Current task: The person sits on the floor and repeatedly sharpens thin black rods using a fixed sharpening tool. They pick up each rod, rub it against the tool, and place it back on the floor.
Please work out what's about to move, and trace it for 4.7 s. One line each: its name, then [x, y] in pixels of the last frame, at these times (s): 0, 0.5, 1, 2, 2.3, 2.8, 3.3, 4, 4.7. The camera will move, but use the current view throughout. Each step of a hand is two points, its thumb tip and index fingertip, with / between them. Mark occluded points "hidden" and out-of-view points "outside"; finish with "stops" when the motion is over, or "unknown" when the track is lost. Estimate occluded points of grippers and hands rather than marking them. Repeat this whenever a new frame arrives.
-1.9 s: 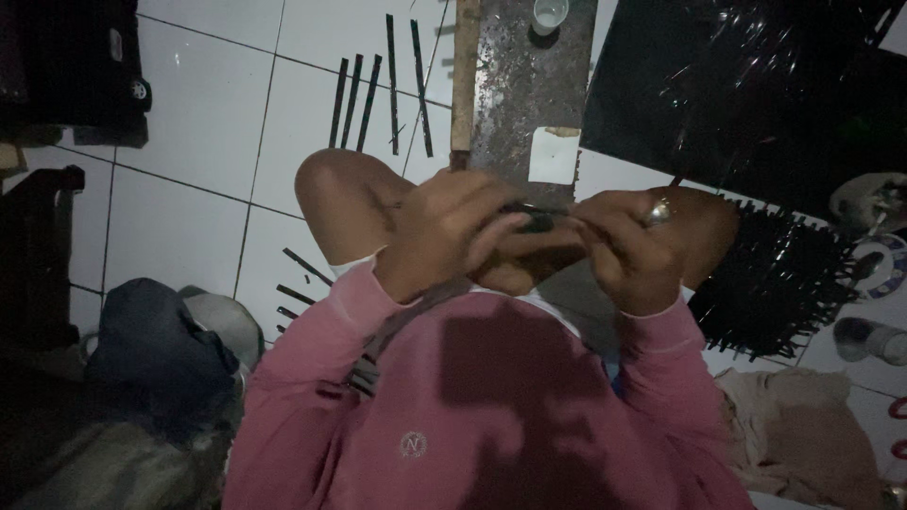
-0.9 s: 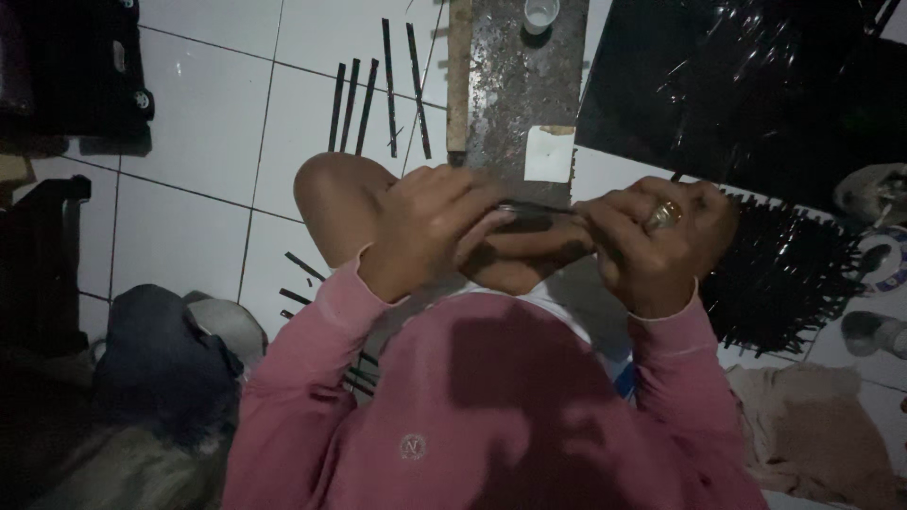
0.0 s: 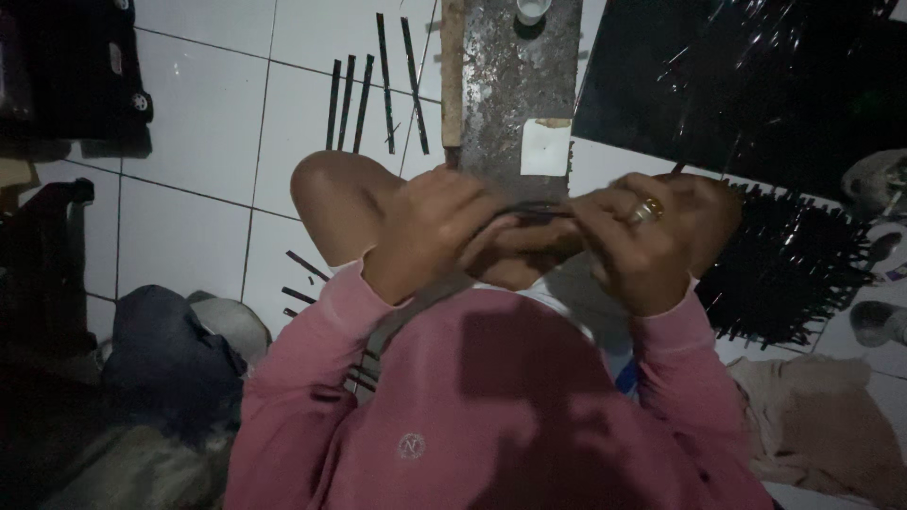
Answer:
thin black strip: [541, 208] [538, 214] [541, 218] [546, 222] [526, 217] [493, 202] [469, 185] [588, 202] [805, 329]
left hand: [520, 223]/[511, 202] [532, 232]/[528, 211] [518, 239]/[527, 218] [518, 244]/[534, 214] [523, 199]/[539, 182] [462, 128]/[485, 131] [387, 77]/[410, 76] [300, 54]/[307, 58] [323, 104]/[313, 105]
right hand: [569, 218]/[569, 204] [554, 223]/[555, 212] [552, 229]/[553, 220] [555, 235]/[550, 216] [535, 224]/[526, 215] [499, 189]/[491, 207] [533, 268]/[536, 279] [622, 275]/[617, 257] [769, 355]/[790, 346]

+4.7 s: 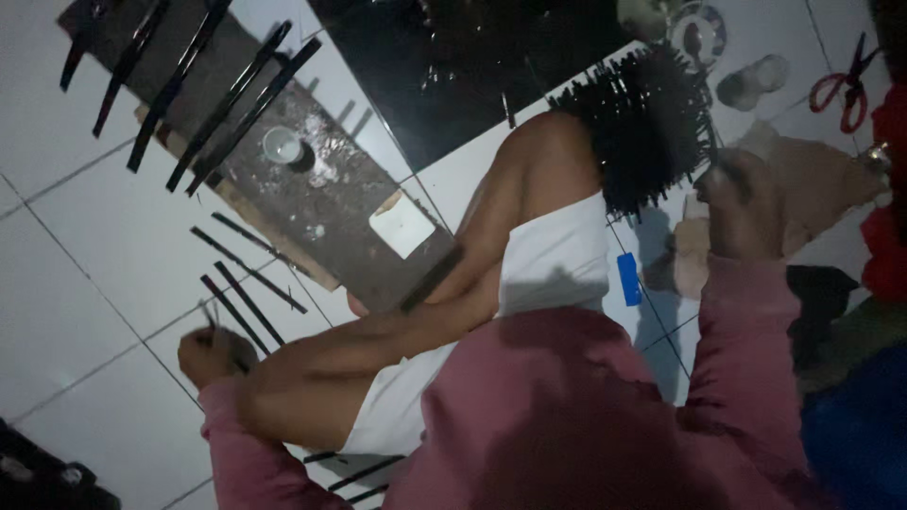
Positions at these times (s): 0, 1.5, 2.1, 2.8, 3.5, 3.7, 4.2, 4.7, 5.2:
thin black strip: [222, 337] [457, 277] [473, 283] [462, 277] [466, 269] [465, 276] [474, 278] [475, 278] [471, 284]
left hand: [228, 328]/[220, 335] [459, 300]/[447, 270] [473, 290]/[463, 277] [455, 297]/[445, 276] [454, 299]/[438, 279] [464, 297]/[447, 277] [463, 306]/[451, 286] [462, 307]/[449, 286] [473, 307]/[458, 288]
right hand: [711, 180]/[717, 158] [482, 272]/[465, 248] [488, 269]/[474, 260] [484, 266]/[474, 248] [497, 249]/[488, 240] [475, 264]/[471, 250] [474, 271]/[476, 262] [486, 271]/[483, 262] [485, 278]/[477, 267]

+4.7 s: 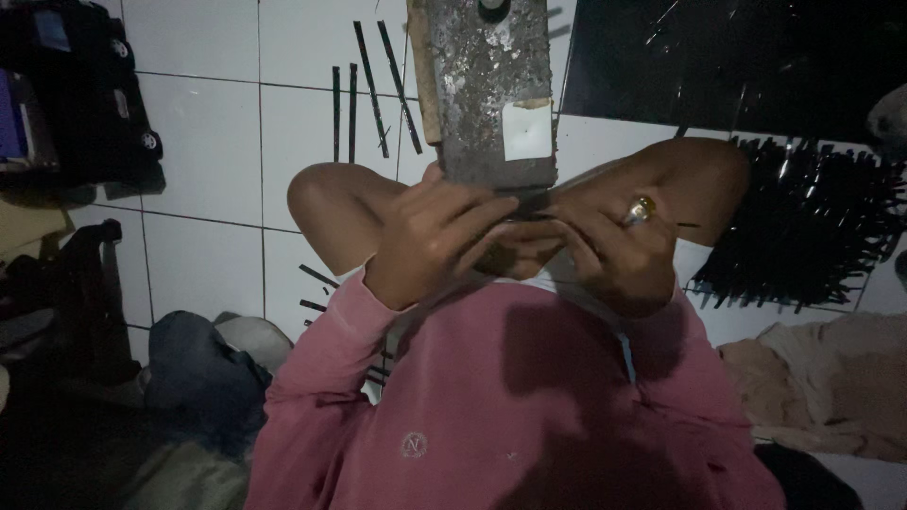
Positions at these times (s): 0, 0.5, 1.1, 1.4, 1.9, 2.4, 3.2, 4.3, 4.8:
thin black strip: [539, 211] [532, 214] [528, 217] [495, 213] [448, 178] [465, 194] hidden hidden hidden
thin black strip: [336, 115] [336, 115] [336, 115] [336, 115] [336, 115] [336, 115] [335, 122] [510, 212] [533, 223]
left hand: [508, 227]/[514, 200] [517, 233]/[520, 206] [522, 247]/[511, 204] [480, 156]/[511, 159] [352, 85]/[382, 83] [350, 91]/[390, 85] [357, 80]/[339, 81] [470, 202]/[472, 188] [523, 241]/[535, 210]
right hand: [548, 221]/[553, 210] [543, 225]/[545, 210] [537, 227]/[535, 214] [493, 191]/[488, 197] [512, 247]/[506, 237] [535, 270]/[530, 262] [763, 316]/[767, 317] [585, 238]/[601, 212] [553, 221]/[552, 200]

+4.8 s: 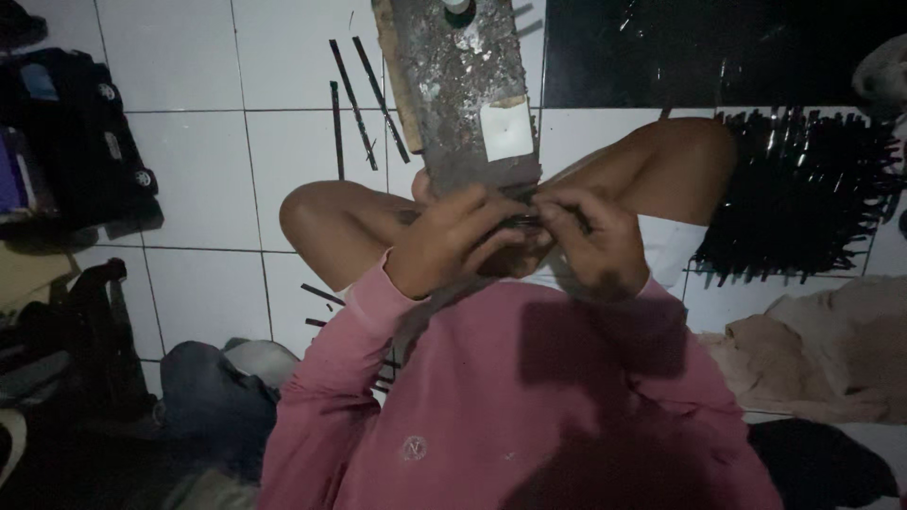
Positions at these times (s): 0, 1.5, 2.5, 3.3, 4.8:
thin black strip: [524, 220] [514, 214] [512, 206] [518, 207] [513, 201]
left hand: [516, 239]/[524, 207] [503, 229]/[502, 210] [486, 224]/[493, 198] [495, 228]/[495, 203] [509, 209]/[502, 208]
right hand: [545, 216]/[542, 195] [531, 226]/[531, 212] [535, 214]/[534, 204] [540, 216]/[540, 205] [529, 211]/[525, 194]

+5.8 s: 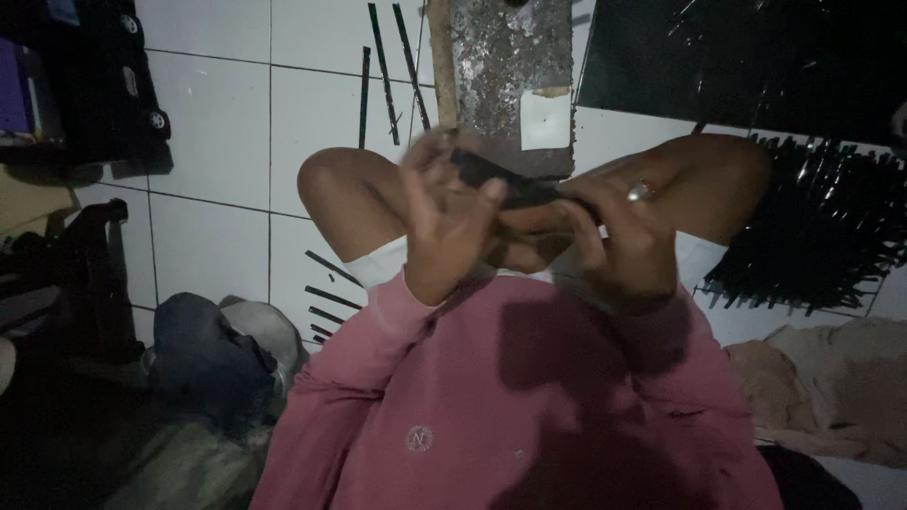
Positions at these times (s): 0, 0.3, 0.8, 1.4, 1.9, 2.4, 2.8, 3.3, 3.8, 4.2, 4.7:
thin black strip: [546, 193] [549, 200] [536, 200] [544, 199] [538, 197] [541, 209] [549, 217] [549, 231] [546, 236] [541, 212] [541, 208]
left hand: [511, 189]/[492, 154] [515, 212]/[515, 185] [521, 207]/[521, 183] [536, 210]/[538, 182] [531, 207]/[527, 183] [529, 218]/[543, 193] [532, 226]/[542, 205] [535, 240]/[534, 219] [533, 241]/[537, 229] [521, 220]/[534, 209] [506, 212]/[494, 174]
right hand: [566, 203]/[572, 187] [578, 220]/[577, 197] [553, 224]/[551, 211] [554, 212]/[555, 199] [549, 209]/[554, 209] [557, 215]/[559, 199] [566, 217]/[560, 201] [552, 236]/[558, 219] [559, 235]/[566, 230] [555, 227]/[555, 204] [562, 223]/[559, 209]

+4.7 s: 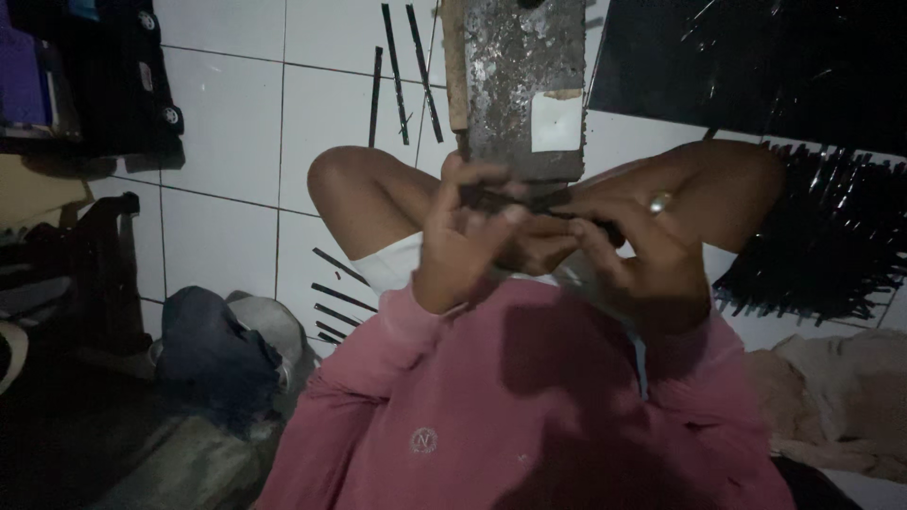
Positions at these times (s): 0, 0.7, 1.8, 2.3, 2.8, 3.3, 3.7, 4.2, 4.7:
thin black strip: [550, 210] [549, 210] [511, 200] [512, 184] [506, 197] [519, 207] [758, 212] outside hidden
thin black strip: [376, 98] [376, 98] [376, 98] [376, 98] [376, 98] [376, 98] [376, 98] [389, 60] [341, 42]
left hand: [514, 213]/[503, 175] [521, 221]/[524, 196] [507, 147]/[531, 151] [453, 98]/[490, 100] [388, 64]/[439, 56] [374, 88]/[431, 71] [375, 57]/[367, 51] [379, 67]/[356, 62] [295, 11]/[288, 7]
right hand: [570, 225]/[568, 211] [565, 217]/[569, 211] [521, 182]/[509, 181] [548, 235]/[547, 233] [582, 310]/[585, 292] [603, 289]/[599, 259] [756, 284]/[757, 280] [856, 350]/[851, 343] [764, 301]/[769, 303]

